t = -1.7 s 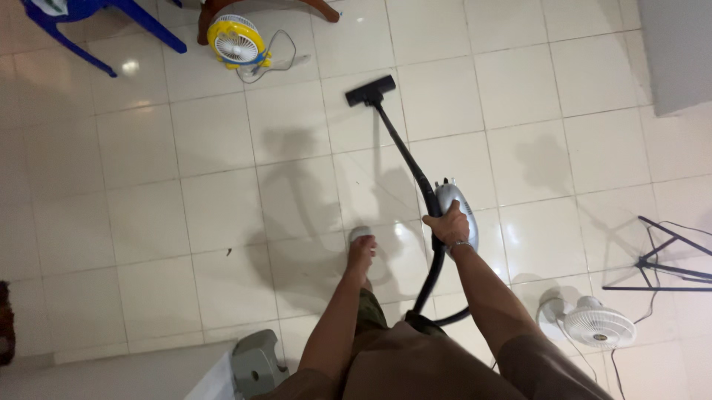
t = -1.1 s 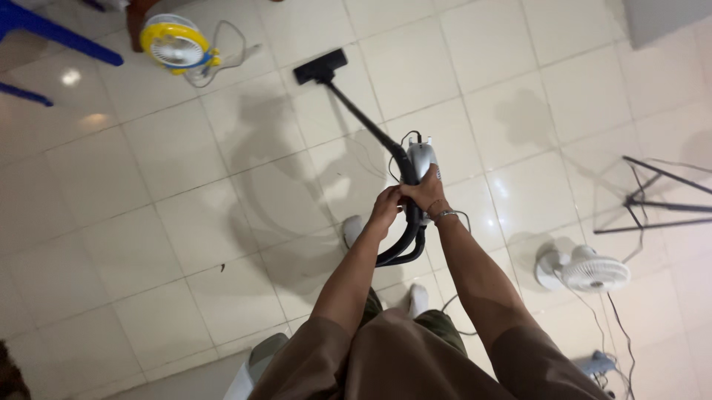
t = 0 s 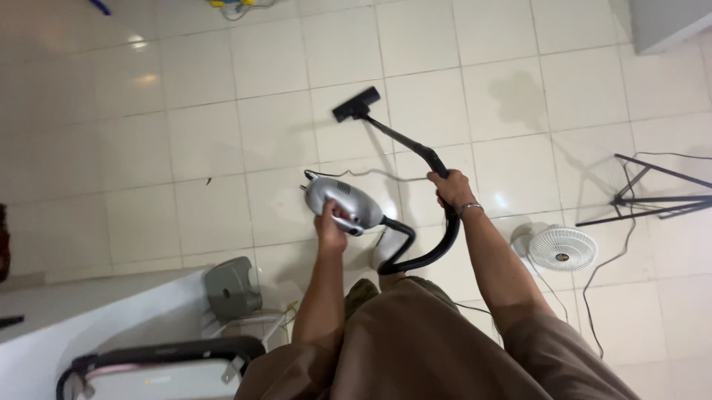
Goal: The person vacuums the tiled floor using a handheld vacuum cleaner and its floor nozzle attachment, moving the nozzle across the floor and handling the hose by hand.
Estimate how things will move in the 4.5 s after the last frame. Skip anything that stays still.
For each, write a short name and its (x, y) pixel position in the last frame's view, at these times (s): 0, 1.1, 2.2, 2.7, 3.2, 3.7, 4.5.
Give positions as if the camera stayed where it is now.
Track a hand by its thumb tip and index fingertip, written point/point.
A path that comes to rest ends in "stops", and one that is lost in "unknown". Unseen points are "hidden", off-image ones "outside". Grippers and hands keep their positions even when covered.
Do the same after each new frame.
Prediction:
silver handheld vacuum cleaner: (344, 204) (344, 276) (318, 337) (244, 298) (219, 278) (193, 234) (190, 215)
black vacuum hose and wand with floor nozzle: (414, 146) (411, 185) (369, 236) (281, 215) (209, 171) (227, 166) (201, 133)
left hand: (332, 200)/(333, 204) (356, 274)/(357, 283) (333, 338)/(338, 343) (261, 301)/(266, 304) (240, 283)/(247, 287) (212, 241)/(216, 245) (214, 226)/(215, 230)
right hand: (429, 175)/(436, 188) (428, 213)/(437, 219) (400, 263)/(407, 266) (314, 240)/(324, 243) (241, 192)/(249, 194) (264, 195)/(274, 198) (233, 162)/(245, 167)

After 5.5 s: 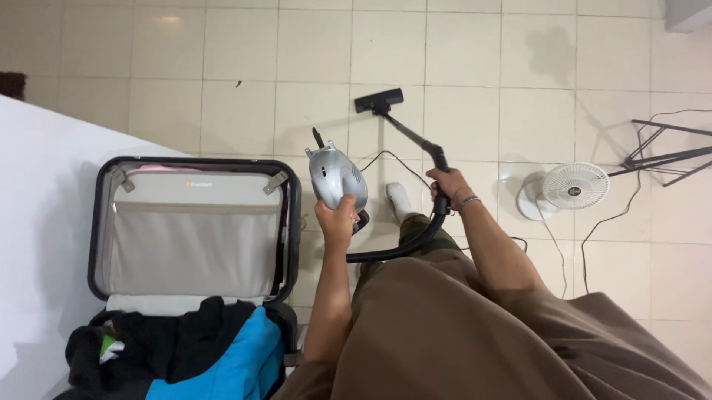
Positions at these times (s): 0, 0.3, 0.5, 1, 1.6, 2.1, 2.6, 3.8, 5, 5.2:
silver handheld vacuum cleaner: (337, 181) (359, 179) (366, 179) (376, 171) (415, 140) (410, 131) (437, 137) (503, 107) (490, 113) (511, 117)
black vacuum hose and wand with floor nozzle: (419, 141) (418, 136) (413, 133) (427, 111) (504, 119) (511, 91) (538, 83) (568, 113) stops
left hand: (350, 194)/(350, 203) (375, 190)/(373, 203) (383, 191)/(381, 201) (395, 185)/(395, 195) (429, 154)/(426, 163) (423, 143)/(422, 145) (443, 146)/(441, 152) (514, 119)/(508, 128) (498, 132)/(493, 140) (520, 132)/(514, 140)
right hand: (428, 173)/(432, 179) (420, 173)/(423, 179) (415, 176)/(426, 172) (433, 152)/(435, 158) (508, 158)/(508, 164) (503, 128)/(504, 135) (535, 121)/(535, 129) (567, 150)/(567, 156) (559, 162)/(558, 167) (564, 156)/(564, 161)

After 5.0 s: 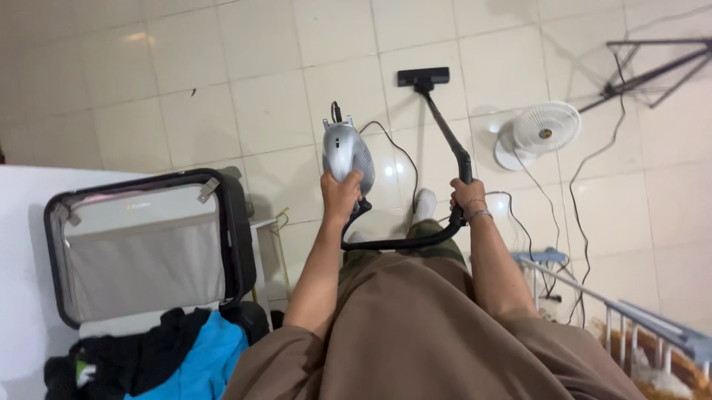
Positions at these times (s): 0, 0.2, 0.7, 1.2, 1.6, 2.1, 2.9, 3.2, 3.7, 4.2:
silver handheld vacuum cleaner: (347, 158) (369, 158) (389, 151) (386, 127) (382, 109) (394, 112) (399, 106) (402, 97) (404, 106) (361, 125)
black vacuum hose and wand with floor nozzle: (447, 131) (453, 129) (467, 95) (462, 87) (472, 105) (475, 87) (483, 90) (481, 106) (479, 104) (466, 71)
left hand: (359, 176)/(357, 184) (381, 171)/(379, 179) (403, 161)/(403, 169) (398, 142)/(396, 153) (392, 124)/(387, 132) (404, 127)/(402, 135) (406, 120)/(402, 129) (409, 113)/(402, 123) (408, 109)/(407, 119) (335, 131)/(363, 133)
right hand: (452, 183)/(454, 187) (459, 174)/(461, 179) (476, 139)/(478, 144) (471, 134)/(472, 140) (470, 151)/(472, 159) (471, 130)/(473, 137) (483, 134)/(484, 141) (473, 150)/(475, 157) (469, 145)/(470, 150) (463, 112)/(465, 119)

